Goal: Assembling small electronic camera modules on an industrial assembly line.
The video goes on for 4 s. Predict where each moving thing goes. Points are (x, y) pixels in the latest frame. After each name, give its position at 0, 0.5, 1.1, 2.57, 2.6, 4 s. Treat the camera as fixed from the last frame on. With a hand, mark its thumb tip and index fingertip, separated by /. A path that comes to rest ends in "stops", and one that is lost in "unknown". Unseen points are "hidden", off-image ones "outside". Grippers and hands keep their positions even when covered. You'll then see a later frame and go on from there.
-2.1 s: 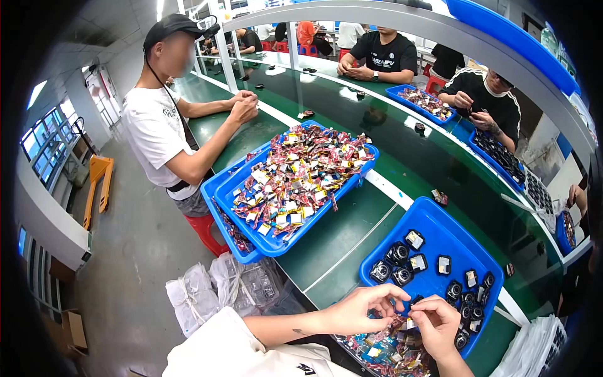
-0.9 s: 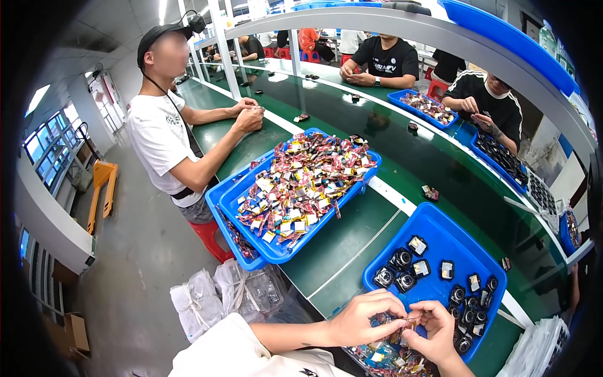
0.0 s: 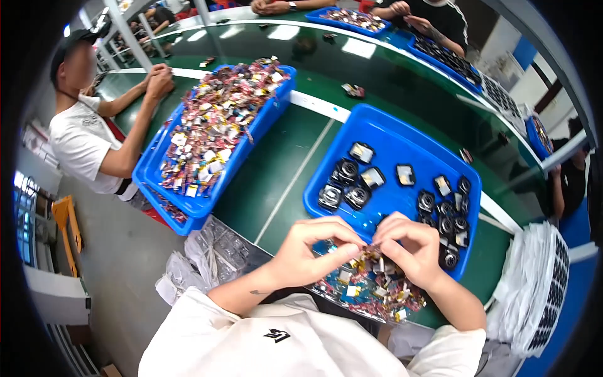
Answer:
left hand: (356, 249)/(361, 244) (355, 242)/(350, 240) (363, 254)/(359, 240) (369, 249)/(369, 246) (370, 249)/(369, 245) (370, 244)/(370, 242)
right hand: (379, 245)/(379, 245) (376, 245)/(375, 242) (378, 247)/(373, 238) (376, 263)/(385, 257) (379, 263)/(387, 257) (423, 212)/(435, 197)

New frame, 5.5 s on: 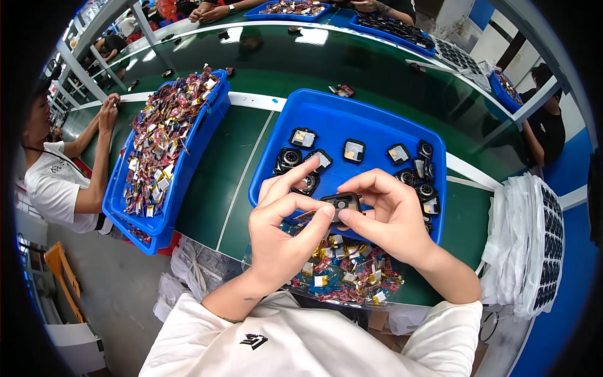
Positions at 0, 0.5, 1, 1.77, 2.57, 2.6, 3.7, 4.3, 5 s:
red circuit board with wired battery: (325, 220) (322, 220) (339, 217) (345, 217) (354, 209) (362, 191) (389, 116) stops
black square camera housing: (343, 205) (339, 206) (353, 198) (359, 204) (366, 194) (374, 177) (390, 112) stops
red circuit board with wired battery: hidden hidden hidden hidden hidden hidden (304, 247) (304, 241) (295, 219)
left hand: (330, 214)/(328, 209) (330, 212)/(328, 208) (341, 217)/(342, 201) (336, 222)/(338, 217) (317, 226)/(315, 219) (309, 223)/(305, 219) (294, 250)/(293, 243) (299, 245)/(301, 230) (296, 237)/(296, 224)
right hand: (343, 216)/(342, 191) (341, 215)/(342, 192) (357, 202)/(356, 191) (354, 212)/(365, 200) (367, 192)/(364, 181) (374, 175)/(372, 165) (356, 177)/(354, 170) (318, 241)/(308, 232) (315, 242)/(316, 225)

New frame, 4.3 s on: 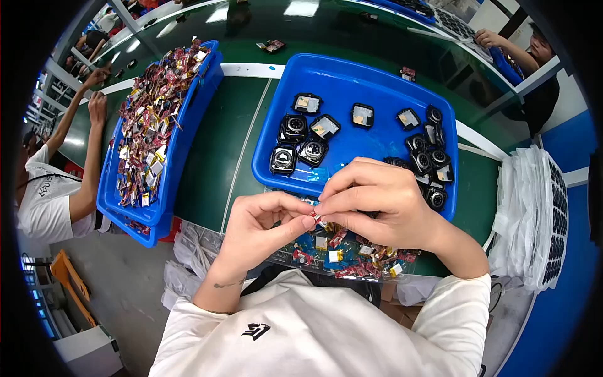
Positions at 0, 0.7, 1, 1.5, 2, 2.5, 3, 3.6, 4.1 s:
red circuit board with wired battery: (318, 217) (306, 194) (321, 211) (320, 218) (316, 221) (318, 216) (318, 219) (319, 213) (320, 209)
black square camera housing: (395, 166) (395, 166) (395, 166) (395, 166) (395, 166) (395, 166) (353, 173) (356, 174) (332, 192)
left hand: (312, 222)/(312, 205) (309, 213)/(309, 198) (313, 216)/(312, 201) (317, 224)/(318, 218) (305, 223)/(305, 226) (307, 220)/(306, 217) (316, 222)/(315, 218) (317, 210)/(317, 206) (317, 197)/(317, 195)
right hand: (334, 216)/(323, 207) (330, 217)/(331, 199) (337, 210)/(336, 201) (334, 226)/(336, 222) (349, 214)/(367, 202) (361, 192)/(363, 162) (361, 176)/(370, 162) (345, 186)/(333, 153) (336, 205)/(333, 177)

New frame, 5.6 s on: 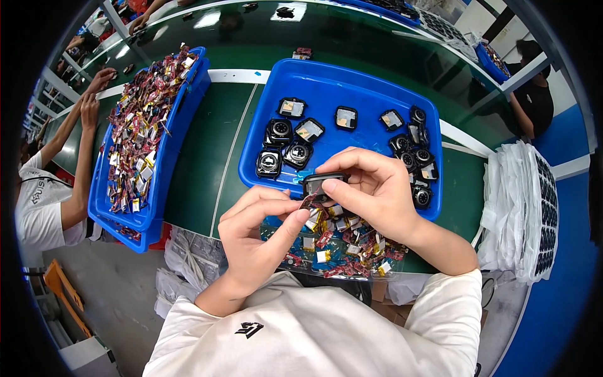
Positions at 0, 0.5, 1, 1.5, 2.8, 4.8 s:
red circuit board with wired battery: (311, 205) (316, 207) (292, 150) (421, 90) (293, 20) (293, 20)
black square camera housing: (324, 186) (327, 195) (314, 136) (426, 88) (295, 15) (295, 15)
left hand: (303, 215)/(299, 202) (311, 216)/(307, 207) (269, 223)/(260, 243) unknown
right hand: (328, 185)/(323, 171) (327, 206)/(329, 190) (350, 144)/(349, 137) (429, 85)/(427, 88) (335, 255)/(326, 243) (328, 245)/(332, 236)

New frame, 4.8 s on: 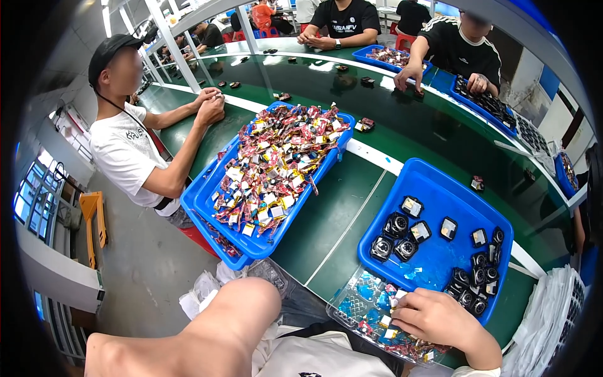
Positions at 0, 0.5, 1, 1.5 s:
right hand: (399, 324)/(404, 318) (406, 313)/(403, 307) (408, 306)/(405, 303) (416, 298)/(410, 296)

